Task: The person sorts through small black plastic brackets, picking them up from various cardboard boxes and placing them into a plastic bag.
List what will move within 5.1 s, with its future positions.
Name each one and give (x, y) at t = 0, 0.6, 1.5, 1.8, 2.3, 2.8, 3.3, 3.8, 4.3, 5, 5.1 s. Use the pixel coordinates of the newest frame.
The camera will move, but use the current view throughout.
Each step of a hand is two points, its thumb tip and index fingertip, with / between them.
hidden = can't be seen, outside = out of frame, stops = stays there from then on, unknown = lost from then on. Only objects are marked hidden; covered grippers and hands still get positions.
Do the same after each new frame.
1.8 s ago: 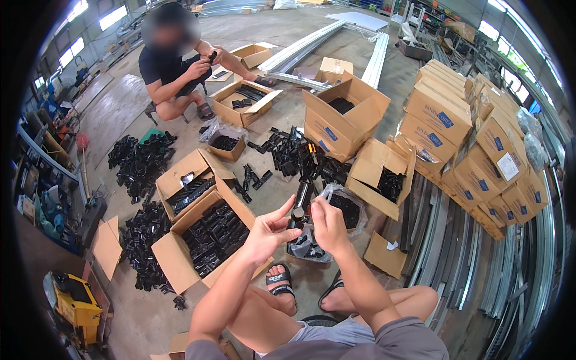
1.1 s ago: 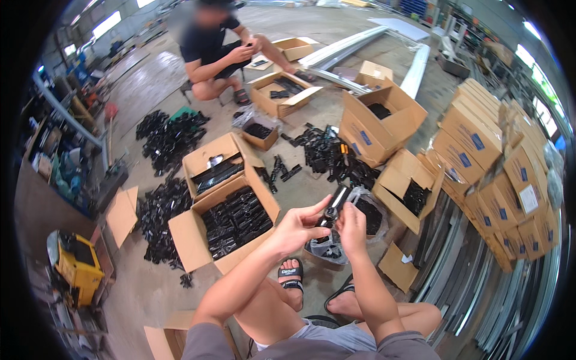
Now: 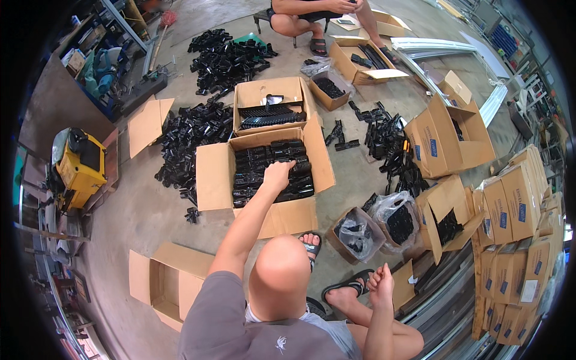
black plastic bracket: hidden hidden hidden hidden (393, 171) (379, 189) (381, 188) (443, 228) (428, 212) (426, 216) (426, 219)
left hand: (283, 177)/(295, 162) (277, 161)/(266, 163) (269, 168)/(268, 168) (274, 169)/(269, 167) (276, 171)/(269, 168) (285, 171)/(271, 163) (383, 210)/(385, 196) (430, 256)/(439, 235) (417, 234)/(424, 215) (413, 233)/(420, 221) (412, 238)/(419, 225)
right hand: (388, 263)/(380, 272) (389, 237)/(382, 246) (385, 170)/(396, 175) (383, 171)/(392, 177) (391, 174)/(392, 178) (382, 191)/(378, 196) (373, 218)/(365, 211) (458, 223)/(453, 210) (441, 209)/(440, 196) (441, 220)/(437, 206) (440, 222)/(436, 209)

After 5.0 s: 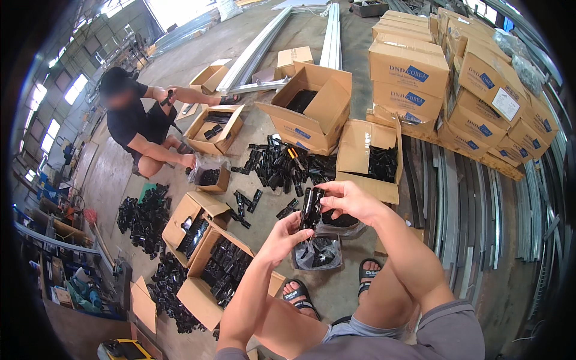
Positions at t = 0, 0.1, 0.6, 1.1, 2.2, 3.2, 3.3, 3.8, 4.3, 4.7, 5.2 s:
black plastic bracket: (311, 210) (312, 213) (318, 223) (319, 227) (299, 222) (283, 231) (289, 232) (292, 242) (287, 244) (285, 243) (268, 232)
left hand: (314, 232)/(315, 215) (315, 237)/(316, 220) (325, 248)/(320, 223) (324, 252)/(325, 230) (301, 249)/(289, 210) (278, 250)/(275, 216) (281, 251)/(278, 216) (282, 255)/(283, 220) (279, 257)/(279, 228) (278, 256)/(278, 231) (270, 251)/(263, 225)
right hand: (321, 200)/(314, 190) (321, 204)/(315, 194) (321, 214)/(322, 205) (322, 217)/(319, 204) (334, 201)/(329, 204) (334, 204)/(334, 199) (328, 205)/(327, 200) (293, 237)/(293, 233) (297, 241)/(294, 237) (299, 236)/(295, 231) (320, 254)/(322, 252)

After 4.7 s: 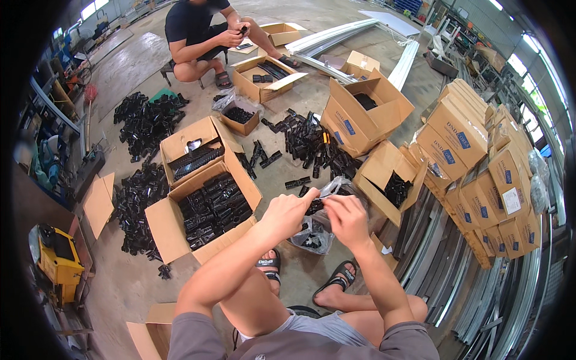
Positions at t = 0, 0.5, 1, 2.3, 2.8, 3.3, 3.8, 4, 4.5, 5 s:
black plastic bracket: (314, 206) (311, 187) (324, 194) (328, 187) (320, 188) (329, 192) (328, 193) (330, 194) (327, 197) (326, 239)
left hand: (298, 216)/(313, 192) (302, 206)/(311, 179) (316, 213)/(321, 185) (326, 212)/(321, 180) (321, 213)/(318, 180) (322, 215)/(322, 184) (323, 216)/(322, 186) (324, 217)/(323, 186) (321, 220)/(323, 189) (307, 231)/(333, 227)
right hand: (332, 206)/(331, 200) (305, 237)/(306, 237) (305, 238)/(305, 237) (341, 191)/(343, 184) (336, 189)/(339, 185) (342, 193)/(339, 199) (339, 194)/(339, 194) (344, 195)/(341, 196) (342, 194)/(333, 206) (338, 231)/(313, 245)

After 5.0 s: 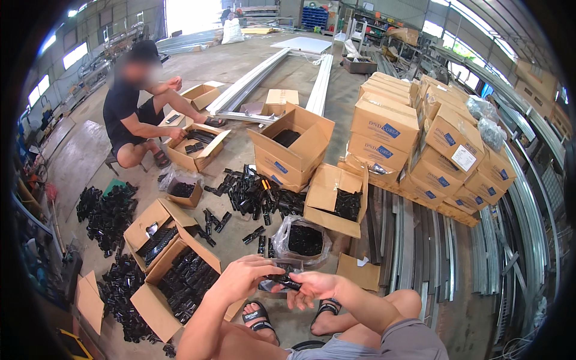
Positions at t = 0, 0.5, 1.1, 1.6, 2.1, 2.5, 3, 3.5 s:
black plastic bracket: (283, 280) (276, 262) (281, 271) (282, 273) (285, 268) (278, 262) (265, 255) (266, 255)
left hand: (262, 279)/(282, 268) (279, 268)/(281, 265) (283, 282)/(279, 273) (280, 285)/(281, 270) (284, 288)/(284, 258) (274, 281)/(273, 253) (254, 273)/(260, 249) (256, 271)/(263, 248)
right hand: (291, 269)/(275, 288) (275, 282)/(278, 268) (288, 271)/(287, 252) (290, 271)/(288, 257) (297, 255)/(293, 249) (304, 238)/(295, 239) (310, 256)/(313, 251) (312, 254)/(313, 252)

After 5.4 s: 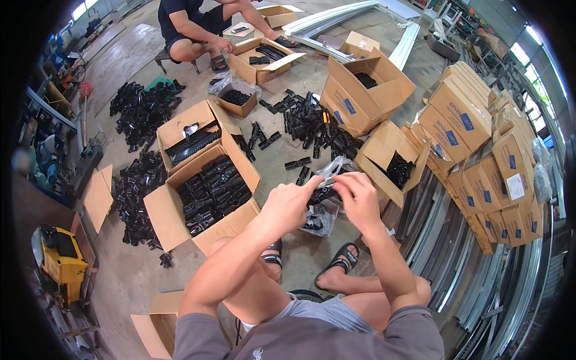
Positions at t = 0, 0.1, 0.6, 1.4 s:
left hand: (303, 207)/(318, 181) (304, 207)/(320, 180) (307, 206)/(328, 176) (314, 213)/(333, 180)
right hand: (334, 189)/(335, 182) (342, 183)/(342, 176) (343, 183)/(342, 176) (351, 187)/(352, 184)

